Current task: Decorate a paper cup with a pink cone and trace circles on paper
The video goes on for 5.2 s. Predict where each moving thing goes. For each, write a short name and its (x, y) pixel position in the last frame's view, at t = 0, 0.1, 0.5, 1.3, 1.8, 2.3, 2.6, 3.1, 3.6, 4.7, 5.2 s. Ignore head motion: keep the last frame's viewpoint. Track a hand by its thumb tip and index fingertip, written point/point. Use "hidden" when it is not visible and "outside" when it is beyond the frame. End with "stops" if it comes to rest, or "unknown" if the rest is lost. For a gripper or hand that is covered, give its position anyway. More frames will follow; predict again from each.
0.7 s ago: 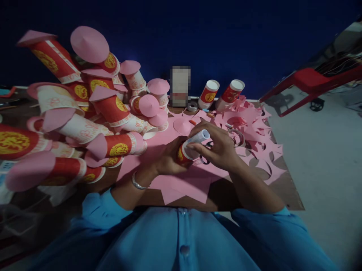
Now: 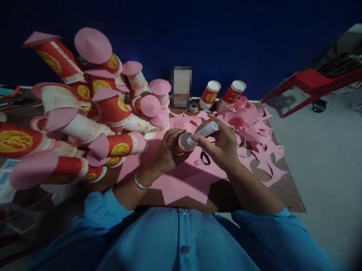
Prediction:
red paper cup: (184, 143) (183, 142) (182, 140) (179, 137) (176, 136) (176, 136) (173, 134) (173, 135) (174, 136) (174, 137) (176, 138)
clear glue tube: (204, 132) (201, 135) (194, 140) (193, 147) (185, 155) (188, 151) (185, 152) (193, 145) (197, 136) (202, 131) (210, 125)
left hand: (190, 149)/(185, 133) (188, 145)/(183, 132) (185, 143)/(182, 132) (180, 139)/(177, 129) (177, 137)/(175, 126) (179, 137)/(174, 126) (181, 136)/(171, 125) (184, 143)/(171, 126) (186, 140)/(172, 124) (189, 140)/(173, 126) (190, 143)/(175, 128)
right hand: (192, 135)/(200, 134) (188, 139)/(195, 137) (183, 143)/(188, 142) (181, 148)/(184, 144) (175, 155)/(176, 150) (177, 151)/(180, 146) (176, 153)/(178, 149) (182, 144)/(185, 142) (190, 137)/(193, 135) (192, 133)/(197, 131) (199, 126)/(204, 125)

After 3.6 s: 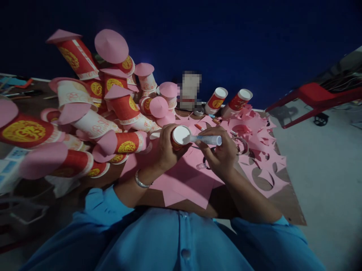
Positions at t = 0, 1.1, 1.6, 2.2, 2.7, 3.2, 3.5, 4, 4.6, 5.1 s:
red paper cup: (180, 138) (181, 139) (183, 140) (188, 147) (191, 148) (182, 140) (181, 139) (179, 137) (182, 139) (182, 140)
clear glue tube: (205, 140) (211, 135) (218, 130) (213, 130) (215, 132) (215, 131) (211, 133) (207, 138) (194, 156) (213, 141)
left hand: (192, 143)/(180, 126) (195, 143)/(181, 128) (196, 146)/(183, 130) (193, 150)/(190, 136) (194, 151)/(192, 137) (194, 144)/(182, 130) (193, 144)/(181, 129) (187, 141)/(177, 127) (184, 140)/(180, 129) (193, 145)/(182, 129)
right hand: (198, 140)/(202, 139) (201, 137)/(205, 135) (208, 130)/(212, 130) (201, 131)/(208, 131) (201, 134)/(208, 134) (205, 132)/(208, 131) (200, 134)/(205, 134) (197, 138)/(202, 137) (184, 156)/(185, 152) (202, 140)/(207, 139)

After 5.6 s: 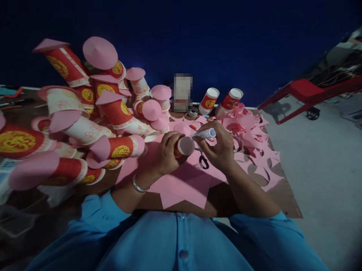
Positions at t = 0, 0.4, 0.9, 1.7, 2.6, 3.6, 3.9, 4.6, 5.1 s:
red paper cup: (184, 147) (186, 149) (186, 148) (186, 149) (176, 157) (174, 162) stops
clear glue tube: (205, 134) (201, 136) (201, 134) (202, 132) (218, 138) (183, 169) (177, 163) (180, 166) (182, 168)
left hand: (188, 151)/(184, 136) (188, 154)/(186, 139) (188, 153)/(186, 138) (189, 153)/(188, 140) (180, 166)/(175, 151) (192, 174)/(186, 164) (183, 165)/(175, 161) (189, 170)/(178, 166) (189, 170)/(181, 167)
right hand: (195, 136)/(197, 135) (190, 138)/(193, 134) (191, 137)/(194, 135) (191, 134)/(195, 134) (225, 136)/(218, 137) (194, 169)/(185, 167) (198, 170)/(202, 170) (193, 172)/(187, 169) (189, 177)/(190, 171)

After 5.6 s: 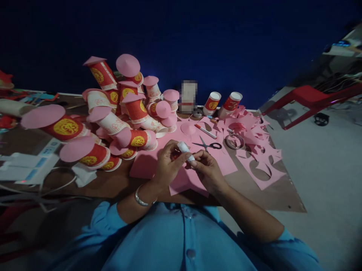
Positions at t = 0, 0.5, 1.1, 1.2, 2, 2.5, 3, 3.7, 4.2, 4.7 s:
clear glue tube: (187, 153) (175, 154) (189, 163) (190, 163) (200, 159) hidden hidden hidden hidden (222, 142)
left hand: (191, 152)/(183, 153) (179, 152)/(178, 153) (192, 167)/(192, 160) (192, 167)/(193, 160) (197, 170)/(193, 155) (178, 160)/(172, 141) (184, 164)/(181, 143) (177, 151)/(177, 137) (181, 142)/(179, 134) (185, 131)/(182, 136)
right hand: (190, 162)/(193, 160) (203, 158)/(199, 157) (211, 148)/(209, 142) (207, 151)/(206, 145) (209, 153)/(205, 145) (215, 140)/(213, 139) (203, 140)/(200, 138) (187, 131)/(185, 119) (191, 130)/(186, 117) (189, 137)/(182, 125)

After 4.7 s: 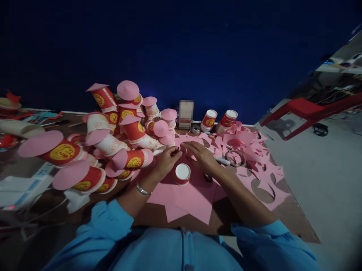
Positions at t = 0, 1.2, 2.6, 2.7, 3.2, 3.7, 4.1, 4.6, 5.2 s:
pink paper cone: (183, 150) (187, 168) (185, 169) (186, 169) (187, 170) (186, 169) (187, 169) (186, 171) (185, 174)
left hand: (183, 151)/(180, 155) (178, 168)/(170, 173) (180, 167)/(173, 172) (180, 167)/(172, 172) (180, 168)/(173, 172) (180, 166)/(174, 168) (181, 163)/(175, 167) (181, 165)/(174, 166) (179, 162)/(173, 167)
right hand: (187, 155)/(180, 144) (193, 169)/(196, 175) (191, 167)/(195, 174) (191, 167)/(195, 173) (191, 167)/(195, 173) (192, 165)/(196, 171) (191, 165)/(195, 169) (191, 165)/(195, 170) (194, 164)/(198, 171)

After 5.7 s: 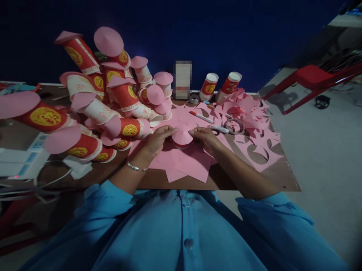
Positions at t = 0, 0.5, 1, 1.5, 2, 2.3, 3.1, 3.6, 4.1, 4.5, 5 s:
left hand: (180, 130)/(173, 134) (177, 130)/(172, 135) (181, 125)/(173, 131) (181, 127)/(173, 131) (181, 134)/(170, 136) (180, 133)/(170, 138) (182, 137)/(170, 140) (182, 137)/(171, 139) (174, 129)/(172, 127) (178, 135)/(181, 127) (177, 135)/(180, 125)
right hand: (188, 131)/(193, 136) (187, 126)/(191, 132) (190, 133)/(195, 141) (186, 138)/(196, 143) (186, 138)/(195, 142) (186, 137)/(195, 142) (187, 130)/(193, 137) (183, 126)/(193, 132) (187, 135)/(187, 122) (185, 139)/(183, 129) (182, 138)/(179, 124)

